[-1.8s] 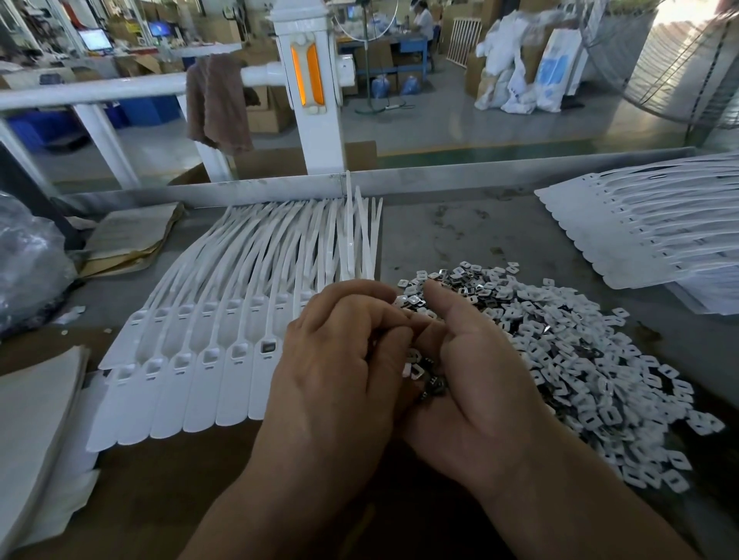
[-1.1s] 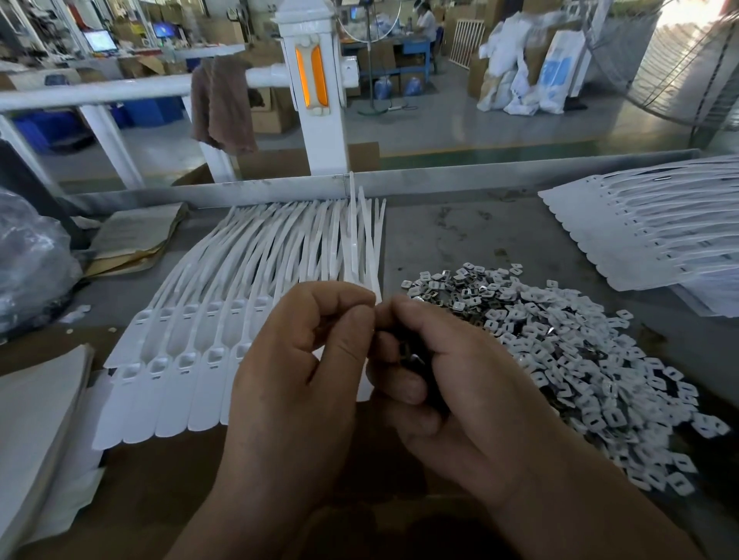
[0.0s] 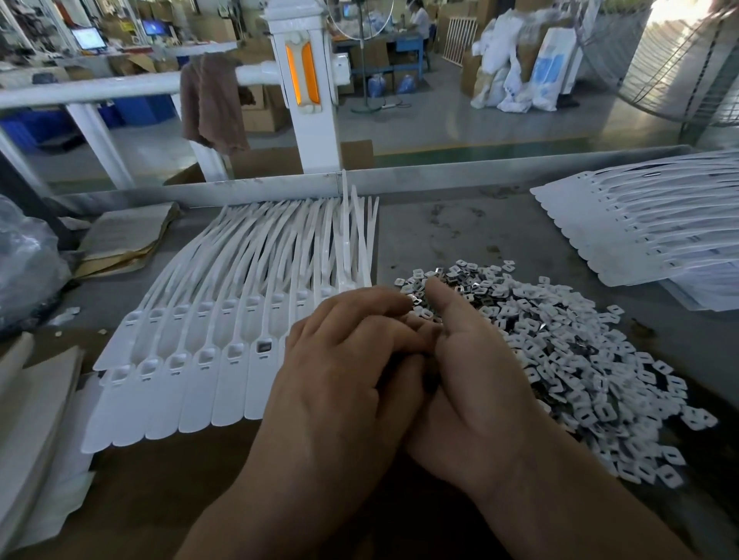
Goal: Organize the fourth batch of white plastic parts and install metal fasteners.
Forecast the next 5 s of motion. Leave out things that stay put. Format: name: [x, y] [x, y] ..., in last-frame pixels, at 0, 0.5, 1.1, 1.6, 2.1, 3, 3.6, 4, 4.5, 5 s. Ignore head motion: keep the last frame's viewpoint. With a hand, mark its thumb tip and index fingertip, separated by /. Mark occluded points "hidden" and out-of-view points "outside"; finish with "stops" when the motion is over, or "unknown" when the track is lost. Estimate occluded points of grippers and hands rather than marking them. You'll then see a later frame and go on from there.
handful of metal fasteners and white caps: hidden [395, 353] [400, 361] [389, 374] [422, 348] [426, 349] [410, 365] [406, 365] [401, 364] [396, 363]
small square metal fastener: hidden hidden [356, 319] [305, 338] [205, 353] [233, 350] stops
left hand: [418, 352]/[431, 345] [370, 307]/[374, 311] [369, 324]/[372, 305] [305, 344]/[300, 341] [208, 368]/[205, 359] [230, 357]/[241, 341] [404, 380]/[401, 327] [427, 375]/[441, 362] [426, 386]/[440, 382] [366, 306]/[376, 313]
right hand: [420, 272]/[358, 306] [369, 284]/[348, 325] [361, 307]/[364, 343] [342, 332]/[331, 358] [387, 299]/[371, 318] [391, 296]/[371, 315] [429, 259]/[343, 297] [434, 268]/[346, 299] [424, 271]/[338, 306] [363, 294]/[356, 341]

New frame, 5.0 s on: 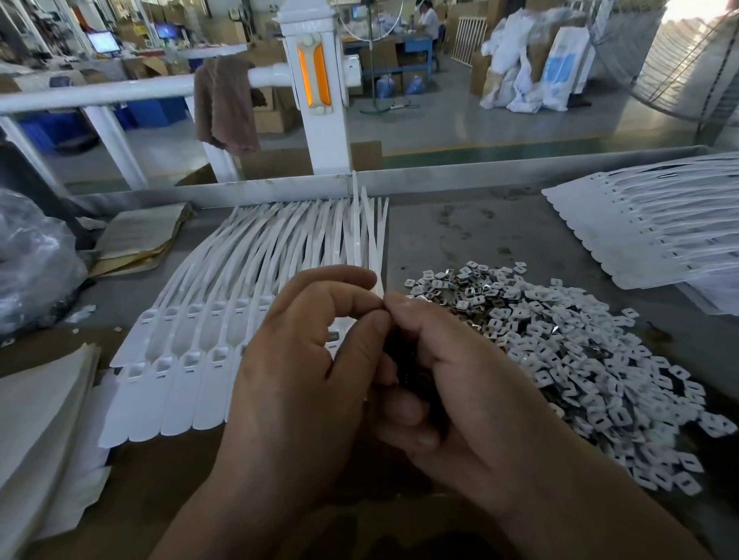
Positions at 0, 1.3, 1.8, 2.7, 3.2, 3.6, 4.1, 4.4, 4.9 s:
handful of metal fasteners and white caps: [410, 364] [431, 356] [434, 356] [447, 351] [432, 361] [409, 368] [406, 380] [404, 388] [408, 376]
small square metal fastener: hidden [189, 337] [213, 351] [216, 353] stops
left hand: [381, 307]/[390, 313] [190, 346]/[192, 334] [221, 360]/[219, 351] [196, 378]/[219, 354] [196, 351]/[204, 319] [408, 380]/[405, 334] [436, 382]/[440, 380] [399, 316]/[399, 322] [368, 322]/[372, 317]
right hand: [377, 295]/[371, 341] [403, 292]/[375, 322] [403, 292]/[375, 320] [415, 283]/[392, 307] [430, 271]/[385, 299] [435, 261]/[345, 297] [430, 271]/[357, 308] [383, 291]/[339, 322] [370, 301]/[363, 340]

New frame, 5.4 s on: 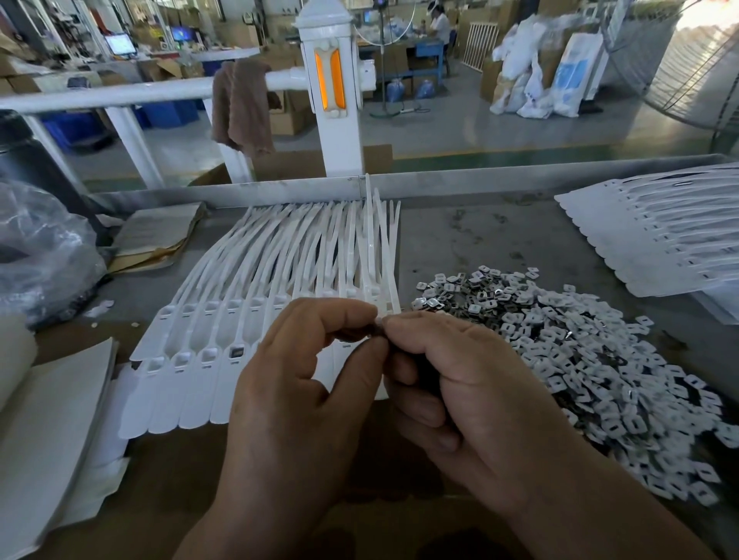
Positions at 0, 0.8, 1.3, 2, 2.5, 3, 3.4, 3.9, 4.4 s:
handful of metal fasteners and white caps: [425, 372] [426, 380] [419, 384] [433, 371] [437, 367] [443, 366] [444, 366] [458, 359] [431, 363]
small square metal fastener: [375, 329] [368, 344] [364, 353] [177, 356] [211, 354] stops
left hand: [393, 337]/[386, 321] [389, 343]/[396, 333] [374, 364]/[378, 344] [176, 370]/[179, 349] [210, 369]/[219, 349] [196, 375]/[208, 368] [191, 370]/[215, 355] [178, 363]/[194, 339] [386, 377]/[382, 327]
right hand: [380, 327]/[397, 363] [388, 343]/[399, 372] [370, 344]/[381, 375] [394, 327]/[379, 348] [399, 323]/[381, 342] [404, 318]/[388, 337] [406, 316]/[392, 334] [423, 296]/[406, 316] [468, 265]/[387, 300]

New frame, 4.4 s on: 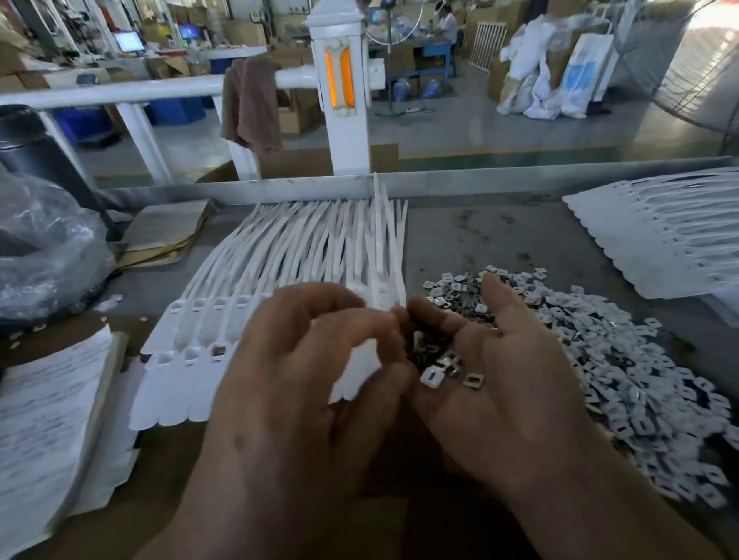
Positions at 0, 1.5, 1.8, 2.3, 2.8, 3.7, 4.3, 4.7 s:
handful of metal fasteners and white caps: [440, 361] [420, 387] [416, 388] [432, 374] [440, 372] [431, 367] [434, 376] [433, 376]
small square metal fastener: hidden [383, 346] [326, 350] [197, 354] [201, 354] [208, 353] stops
left hand: [399, 374]/[394, 324] [389, 357]/[379, 340] [334, 359]/[320, 358] [185, 360]/[187, 344] [192, 364]/[194, 357] [411, 370]/[406, 321] [419, 362]/[426, 337] [411, 341]/[418, 353]
right hand: [479, 264]/[397, 298] [382, 340]/[387, 377] [380, 344]/[365, 380] [398, 329]/[379, 357] [402, 324]/[383, 351] [455, 275]/[388, 303] [451, 278]/[370, 300] [446, 284]/[373, 309]

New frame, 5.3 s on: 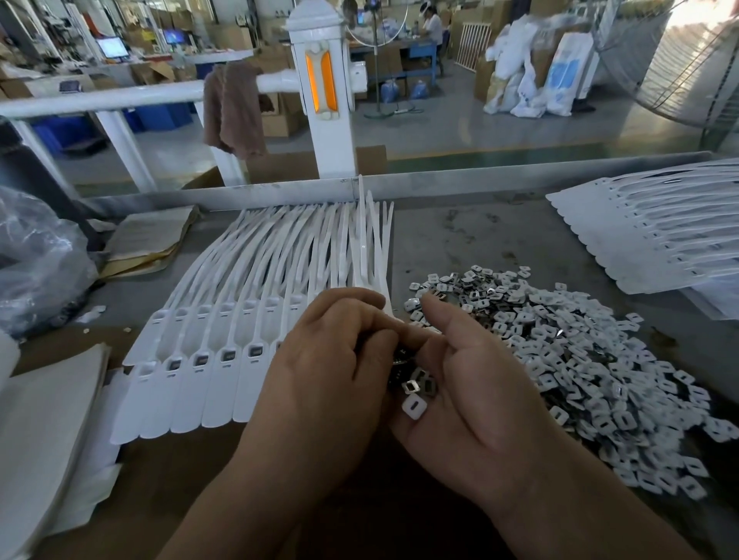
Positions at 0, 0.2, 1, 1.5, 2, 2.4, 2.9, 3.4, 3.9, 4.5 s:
handful of metal fasteners and white caps: [411, 382] [412, 385] [421, 370] [428, 365] [427, 364] [431, 363] [439, 356] [452, 354] [450, 349] [428, 345]
small square metal fastener: hidden hidden [374, 323] [218, 323] [148, 367] stops
left hand: [387, 326]/[400, 338] [367, 310]/[387, 320] [375, 336]/[380, 319] [228, 334]/[225, 327] [151, 372]/[152, 367] [150, 369]/[152, 365] [126, 360]/[138, 358] [147, 360]/[149, 364] [131, 344]/[136, 349] [459, 407]/[443, 379]
right hand: [415, 289]/[341, 316] [391, 310]/[349, 319] [378, 328]/[388, 351] [392, 322]/[370, 335] [393, 321]/[372, 337] [397, 320]/[373, 336] [407, 309]/[384, 321] [425, 295]/[403, 309] [427, 292]/[403, 306] [478, 262]/[406, 291]

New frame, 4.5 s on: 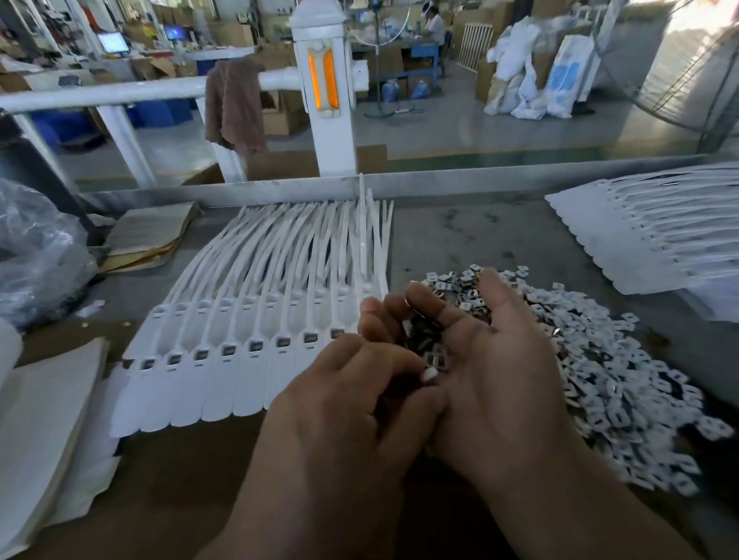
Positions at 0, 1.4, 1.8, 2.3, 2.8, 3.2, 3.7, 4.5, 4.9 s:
handful of metal fasteners and white caps: [425, 342] [433, 346] [429, 342] [428, 343] [427, 343] [429, 344] [426, 344] [424, 339] [404, 347]
small white plastic cap: [428, 374] [132, 348] [146, 357] [148, 360] [151, 361] [149, 360] [154, 362] [154, 361] hidden
left hand: [455, 401]/[439, 374] [113, 365]/[119, 352] [130, 363]/[136, 356] [143, 356]/[146, 354] [143, 359]/[151, 355] [126, 347]/[131, 358] [148, 354]/[148, 365] [138, 349]/[143, 362] [222, 325]/[216, 314]
right hand: [476, 260]/[405, 288] [408, 317]/[391, 287] [410, 315]/[396, 296] [409, 317]/[397, 297] [408, 316]/[394, 301] [407, 316]/[393, 293] [409, 316]/[391, 293] [414, 297]/[392, 292] [443, 265]/[362, 290]

